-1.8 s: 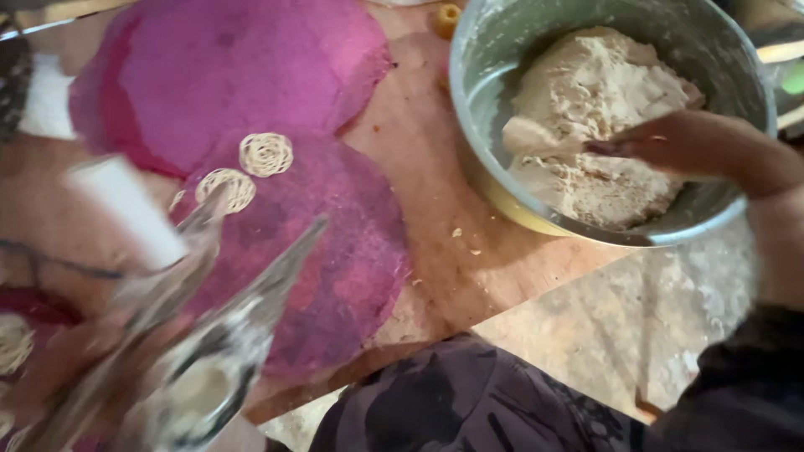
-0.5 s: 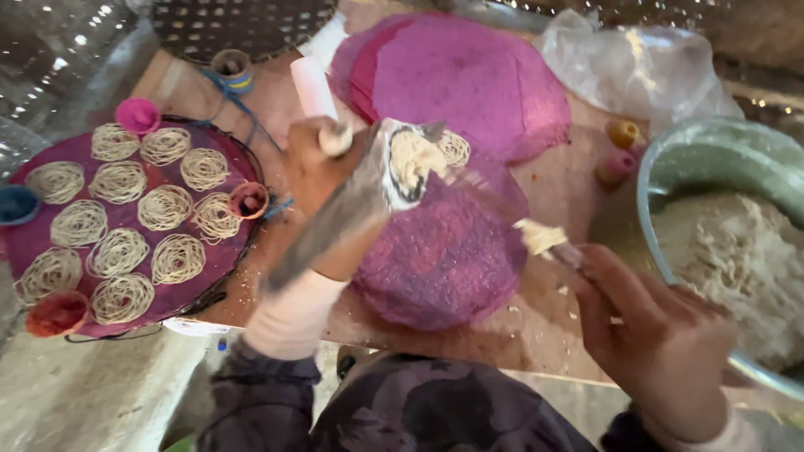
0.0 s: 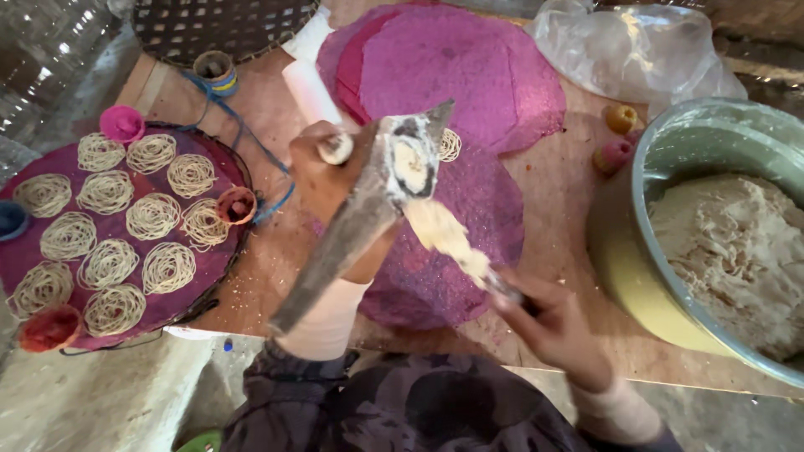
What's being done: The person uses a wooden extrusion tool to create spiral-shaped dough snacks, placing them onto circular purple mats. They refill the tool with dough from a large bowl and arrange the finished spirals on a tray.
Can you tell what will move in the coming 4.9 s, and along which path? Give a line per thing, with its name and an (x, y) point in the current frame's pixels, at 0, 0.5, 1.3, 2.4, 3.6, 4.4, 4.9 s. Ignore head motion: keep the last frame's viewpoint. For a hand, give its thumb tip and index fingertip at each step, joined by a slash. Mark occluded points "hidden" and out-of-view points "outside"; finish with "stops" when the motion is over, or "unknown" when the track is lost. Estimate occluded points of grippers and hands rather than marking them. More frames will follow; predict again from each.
wooden press handle with dough barrel: (396, 176) (246, 186) (337, 247) (359, 198) (342, 234) (351, 215) (320, 219)
wooden press handle with white plunger: (324, 126) (401, 221) (424, 157) (373, 152) (342, 202) (351, 186) (366, 186)
left hand: (414, 175)/(414, 151) (340, 182)/(344, 149) (382, 248)/(360, 227) (178, 212)/(187, 192) (162, 242)/(187, 241) (180, 206)/(218, 213) (343, 190)/(350, 179)
right hand: (511, 303)/(506, 277) (736, 256)/(740, 238) (430, 215)/(433, 118) (453, 156)/(423, 180) (419, 183)/(454, 186) (420, 181)/(451, 173) (416, 187)/(407, 174)

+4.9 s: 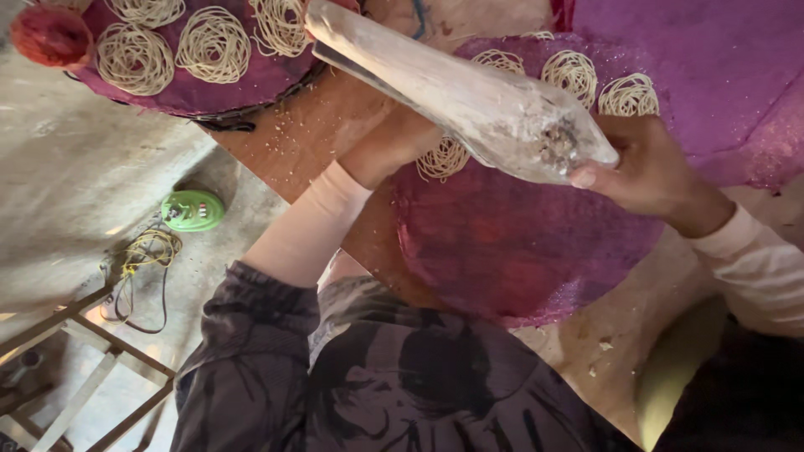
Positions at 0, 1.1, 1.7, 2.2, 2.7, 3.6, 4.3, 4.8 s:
wooden press handle with dough barrel: (427, 119) (525, 132) (544, 143) (546, 156) (528, 170) hidden hidden (515, 173)
wooden press handle with white plunger: (509, 119) (565, 92) (578, 109) (581, 122) (557, 136) (557, 94) (510, 113) (632, 116)
left hand: (475, 98)/(490, 87) outside outside/(417, 19) outside/(410, 32) outside/(390, 43) (519, 84)/(523, 94) (539, 165)/(551, 105) (548, 173)/(547, 150)
right hand: (575, 177)/(564, 137) (650, 132)/(615, 168) (649, 141)/(675, 179) (646, 160)/(673, 192) (624, 173)/(655, 198) (619, 151)/(630, 148) (606, 162)/(616, 193) (599, 76)/outside

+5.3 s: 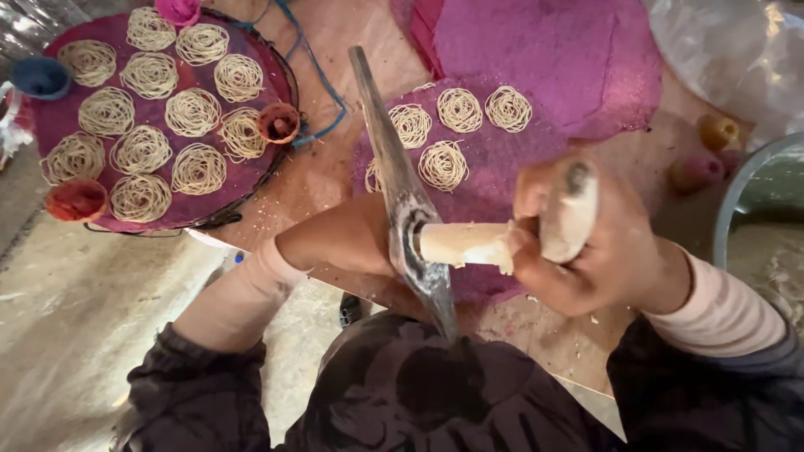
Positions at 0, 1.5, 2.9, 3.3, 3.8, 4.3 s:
wooden press handle with dough barrel: (415, 239) (332, 292) (499, 234) (542, 237) (541, 265) (543, 268)
wooden press handle with white plunger: (546, 232) (331, 157) (537, 124) (582, 124) (567, 156) (551, 155)
wooden-handled dough knife: hidden hidden outside outside (781, 396) (666, 309)
left hand: (426, 279)/(438, 241) (360, 221)/(317, 215) (519, 182)/(509, 148) (556, 204)/(558, 168) (560, 210)/(553, 188) (570, 214)/(569, 198)
right hand: (516, 231)/(535, 215) (458, 188)/(441, 176) outside outside outside/(784, 416) (683, 345)/(671, 313)

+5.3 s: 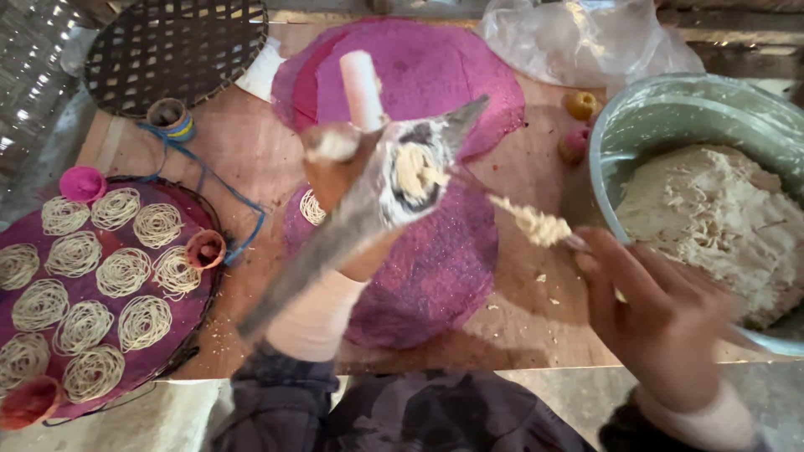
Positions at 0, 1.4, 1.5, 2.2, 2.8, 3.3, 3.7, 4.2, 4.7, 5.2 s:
wooden press handle with dough barrel: (400, 182) (263, 241) (304, 252) (324, 237) (321, 276) (338, 268) (336, 282) (310, 295) (268, 294) (238, 286)
wooden press handle with white plunger: (352, 126) (430, 168) (408, 165) (346, 181) (327, 240) (335, 229) (332, 246) (307, 262) (340, 238) (336, 229)
left hand: (395, 124)/(382, 129) (334, 228)/(310, 206) (351, 246)/(326, 225) (341, 242)/(300, 216) (151, 311)/(189, 295) (163, 317)/(197, 310) (151, 336)/(180, 323) (129, 351)/(163, 345) (185, 274)/(222, 266) (311, 257)/(311, 240)
right hand: (583, 252)/(586, 230) (442, 178)/(414, 178) (408, 196)/(402, 149) (415, 205)/(375, 211) (393, 209)/(408, 224) (408, 196)/(431, 192) (398, 214)/(434, 207) (365, 237)/(398, 222) (386, 227)/(380, 214) (383, 219)/(379, 207)

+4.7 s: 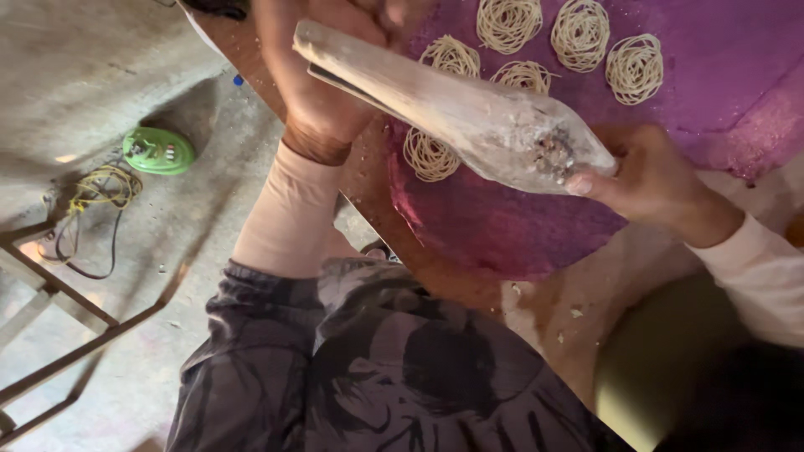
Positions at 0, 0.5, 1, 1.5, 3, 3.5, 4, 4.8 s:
wooden press handle with dough barrel: (377, 104) (357, 61) (366, 68) (500, 164) (412, 100) (394, 86) (411, 53) (355, 55)
wooden press handle with white plunger: (502, 132) (507, 115) (512, 113) (532, 134) (531, 115) (528, 118) (541, 92) (260, 42)
left hand: (343, 2)/(379, 33) (455, 117)/(469, 96) (317, 70)/(316, 49) (327, 5)/(358, 67) outside/(345, 36) (507, 104)/(518, 92) (459, 129)/(474, 109) (349, 43)/(334, 5)
right hand: (568, 186)/(563, 152) (568, 169)/(567, 140) (592, 169)/(581, 153) (599, 158)/(606, 181) (604, 150)/(624, 147) (602, 151)/(608, 133) (607, 132)/(623, 121) (725, 78)/(715, 89)

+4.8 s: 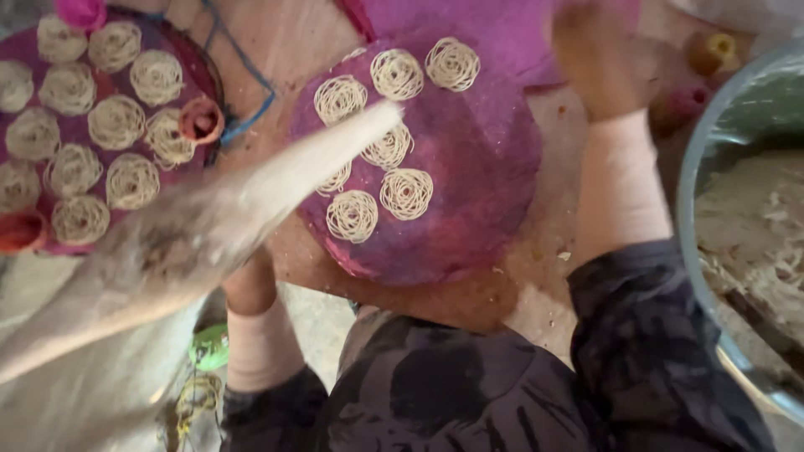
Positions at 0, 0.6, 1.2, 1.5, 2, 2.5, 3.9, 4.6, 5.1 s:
wooden press handle with dough barrel: (250, 207) (213, 236) hidden hidden hidden (450, 306) (380, 309) (517, 321) (518, 278)
wooden press handle with white plunger: (182, 245) (155, 211) (178, 213) (253, 230) (452, 328) (592, 377) (511, 317) (519, 212) (523, 167)
round purple mat: (415, 161) (447, 169) (478, 201) (454, 206) (425, 198) stops
left hand: (244, 200)/(216, 186) (227, 189)/(213, 176) (231, 207)/(195, 179) (307, 221)/(283, 190) (493, 337)/(501, 312) (445, 324)/(461, 300) (483, 304)/(467, 250) (543, 253)/(513, 215) (505, 202)/(475, 153)
right hand: (554, 9)/(557, 19) (560, 144)/(547, 148) (572, 262)/(556, 236) (476, 318)/(473, 296) (625, 350)/(604, 289) (550, 350)/(597, 334) (518, 307)/(497, 257) (610, 380)/(636, 371) (779, 333)/(785, 289)

